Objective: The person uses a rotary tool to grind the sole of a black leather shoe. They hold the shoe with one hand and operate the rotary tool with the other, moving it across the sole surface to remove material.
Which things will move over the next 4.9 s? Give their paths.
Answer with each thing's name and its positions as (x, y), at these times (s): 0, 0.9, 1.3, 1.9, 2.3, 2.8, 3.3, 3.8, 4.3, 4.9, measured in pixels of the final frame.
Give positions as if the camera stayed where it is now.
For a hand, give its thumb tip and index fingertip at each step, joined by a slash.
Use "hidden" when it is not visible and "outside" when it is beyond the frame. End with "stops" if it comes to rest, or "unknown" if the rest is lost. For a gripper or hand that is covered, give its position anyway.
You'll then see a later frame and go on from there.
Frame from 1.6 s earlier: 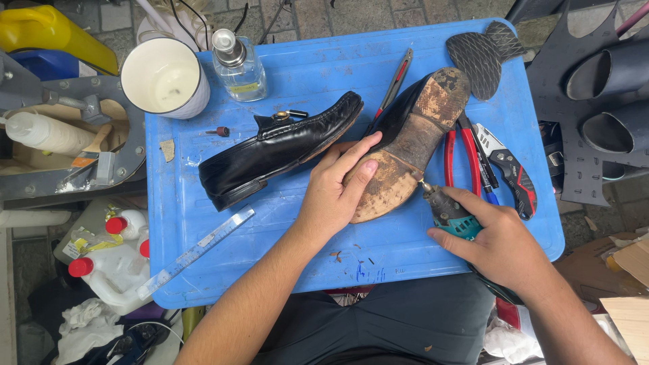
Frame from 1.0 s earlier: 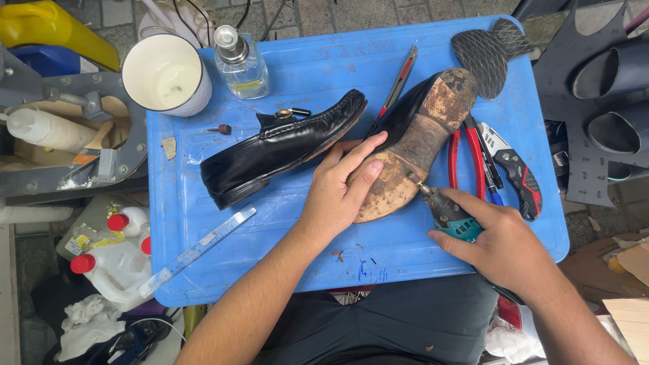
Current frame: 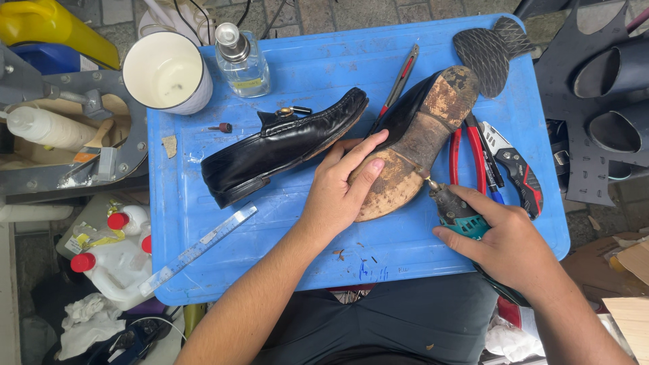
teal and black rotary tool: (471, 230) (472, 231) (460, 242) (454, 245) (457, 240) (461, 242) (459, 244) (459, 243) (442, 252) (445, 250)
right hand: (434, 235)/(450, 189) (437, 234)/(453, 190) (429, 248)/(439, 201) (422, 253)/(430, 201) (427, 248)/(438, 200) (432, 247)/(445, 199) (428, 249)/(442, 201) (429, 248)/(444, 201) (415, 254)/(424, 208) (418, 253)/(431, 207)

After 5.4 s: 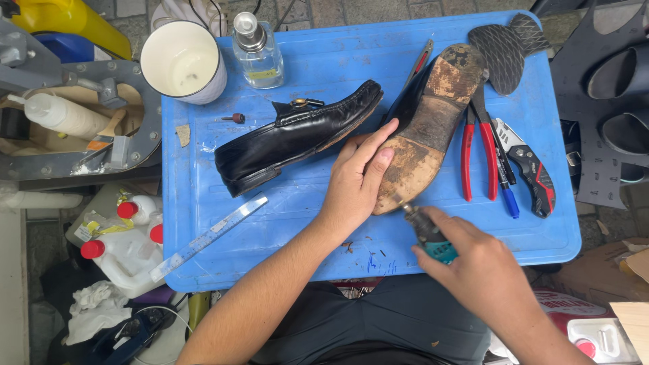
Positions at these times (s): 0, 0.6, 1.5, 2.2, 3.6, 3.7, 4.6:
teal and black rotary tool: (442, 250) (440, 254) (443, 245) (445, 242) (448, 245) (435, 252) (426, 254)
right hand: (418, 252)/(428, 207) (416, 257)/(422, 212) (416, 246)/(433, 202) (415, 245)/(433, 201) (422, 248)/(438, 207) (414, 251)/(426, 209) (404, 252)/(419, 213)

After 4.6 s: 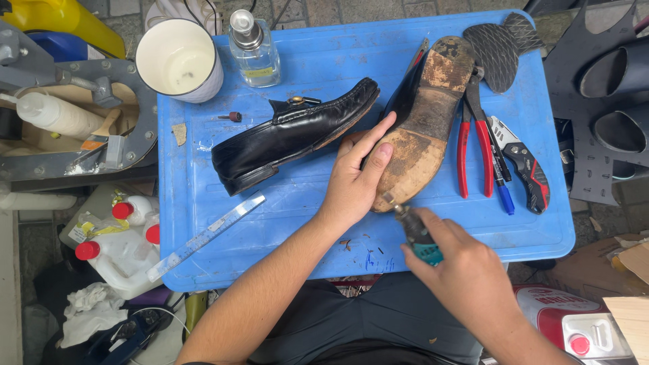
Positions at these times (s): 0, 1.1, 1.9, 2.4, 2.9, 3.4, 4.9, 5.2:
black leather shoe with worn brown sole: (424, 120) (422, 119) (420, 119) (420, 118) (426, 125) (430, 117) (371, 203) (372, 200)
teal and black rotary tool: (427, 251) (433, 254) (431, 255) (432, 259) (502, 231) (494, 205) (510, 200) (496, 201)
left hand: (389, 148)/(393, 117) (387, 145)/(391, 115) (386, 145)/(389, 115) (385, 145)/(390, 115) (387, 153)/(396, 126) (417, 198)/(395, 126) (451, 160)/(443, 142) (448, 143)/(451, 115)
right hand: (405, 249)/(420, 210) (409, 252)/(424, 213) (403, 253)/(421, 213) (408, 258)/(423, 217) (489, 208)/(480, 183) (522, 172)/(484, 156) (557, 173)/(519, 161) (536, 176)/(497, 151)

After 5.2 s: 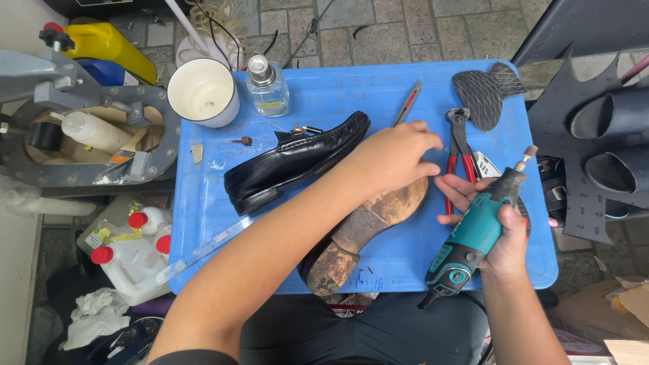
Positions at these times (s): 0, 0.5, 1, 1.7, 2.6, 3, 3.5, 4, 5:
black leather shoe with worn brown sole: (363, 223) (362, 203) (335, 209) (343, 208) stops
teal and black rotary tool: (476, 229) (463, 231) (468, 256) (463, 253) (460, 257) (454, 264) (455, 266) (447, 266) (443, 268)
left hand: (433, 175)/(436, 150) (362, 250)/(346, 180) (337, 254)/(318, 170) (345, 257)/(325, 170) stops
right hand: (508, 208)/(478, 184) (492, 205)/(463, 187) (452, 241)/(442, 209) (429, 250)/(440, 210) (425, 257)/(438, 218) (419, 263)/(429, 222) (418, 265)/(428, 226) (413, 266)/(423, 225) (407, 268)/(416, 226)

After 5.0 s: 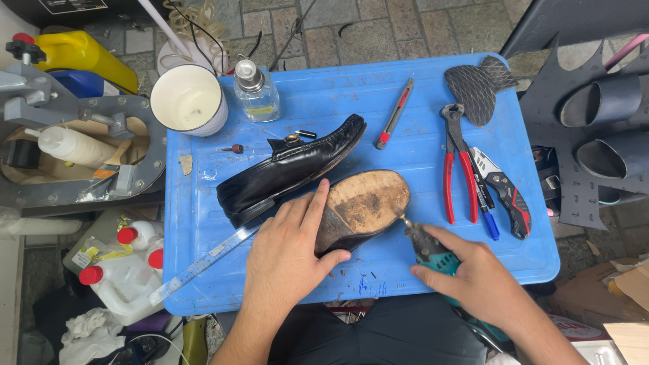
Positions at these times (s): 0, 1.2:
teal and black rotary tool: (447, 270) (433, 267)
left hand: (350, 260)/(321, 175) (358, 248)/(313, 180)

